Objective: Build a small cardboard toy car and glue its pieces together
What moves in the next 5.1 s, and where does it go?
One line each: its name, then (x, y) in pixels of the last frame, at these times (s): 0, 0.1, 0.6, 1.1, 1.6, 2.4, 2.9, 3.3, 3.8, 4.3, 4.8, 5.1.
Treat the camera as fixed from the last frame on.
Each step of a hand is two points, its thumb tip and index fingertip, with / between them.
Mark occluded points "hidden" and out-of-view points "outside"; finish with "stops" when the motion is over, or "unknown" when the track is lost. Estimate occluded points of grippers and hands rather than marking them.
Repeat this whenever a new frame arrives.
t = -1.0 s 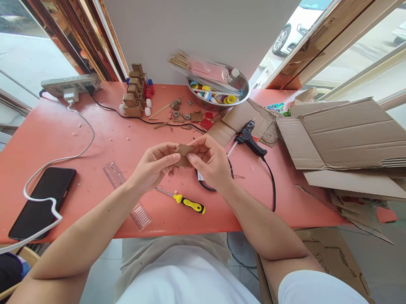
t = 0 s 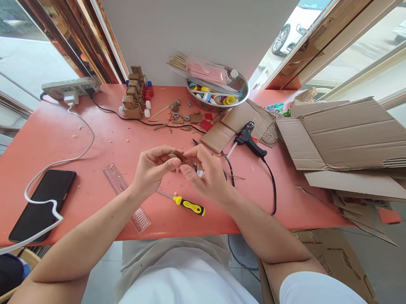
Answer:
small rectangular cardboard piece: (179, 156) (179, 156) (181, 161) (181, 165) (182, 171) (184, 158) (185, 160) (186, 161) (182, 162) (176, 159) (180, 160) (180, 162)
left hand: (188, 159)/(181, 158) (186, 158)/(179, 159) (189, 160)/(190, 168) (183, 164)/(183, 174) (187, 177)/(189, 181) (189, 158)/(184, 159) (188, 155)/(186, 160) (191, 159)/(188, 163) (187, 159)/(174, 166) (187, 154)/(170, 159) (190, 155)/(180, 163) (183, 160)/(181, 166)
right hand: (172, 165)/(183, 164) (170, 167)/(183, 165) (179, 172)/(193, 171) (184, 177)/(192, 182) (185, 171)/(200, 182) (187, 165)/(192, 170) (182, 166)/(189, 168) (184, 165)/(195, 170) (183, 157)/(184, 159) (174, 167)/(173, 154) (179, 162)/(170, 155) (181, 167)/(169, 157)

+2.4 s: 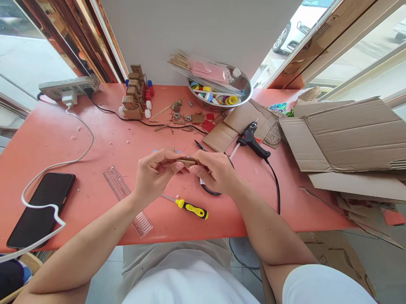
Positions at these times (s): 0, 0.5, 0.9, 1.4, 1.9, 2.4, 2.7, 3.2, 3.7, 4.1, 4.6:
small rectangular cardboard piece: (187, 161) (187, 162) (189, 164) (185, 165) (179, 162) (182, 163) (182, 164) (195, 150) (184, 160) (183, 159) (184, 164)
left hand: (193, 162)/(186, 162) (192, 159)/(189, 163) (195, 162)/(190, 165) (190, 162)/(177, 169) (190, 158)/(172, 161) (193, 158)/(182, 166) (185, 163)/(183, 169) (193, 166)/(203, 156) (196, 168)/(184, 166) (192, 167)/(178, 183) (191, 166)/(173, 188)
right hand: (190, 168)/(194, 173) (185, 169)/(191, 171) (187, 169)/(198, 172) (185, 159)/(186, 162) (176, 170)/(176, 157) (181, 164)/(172, 157) (183, 169)/(171, 159) (188, 158)/(188, 141) (181, 177)/(175, 155) (183, 169)/(176, 152) (181, 174)/(172, 158)

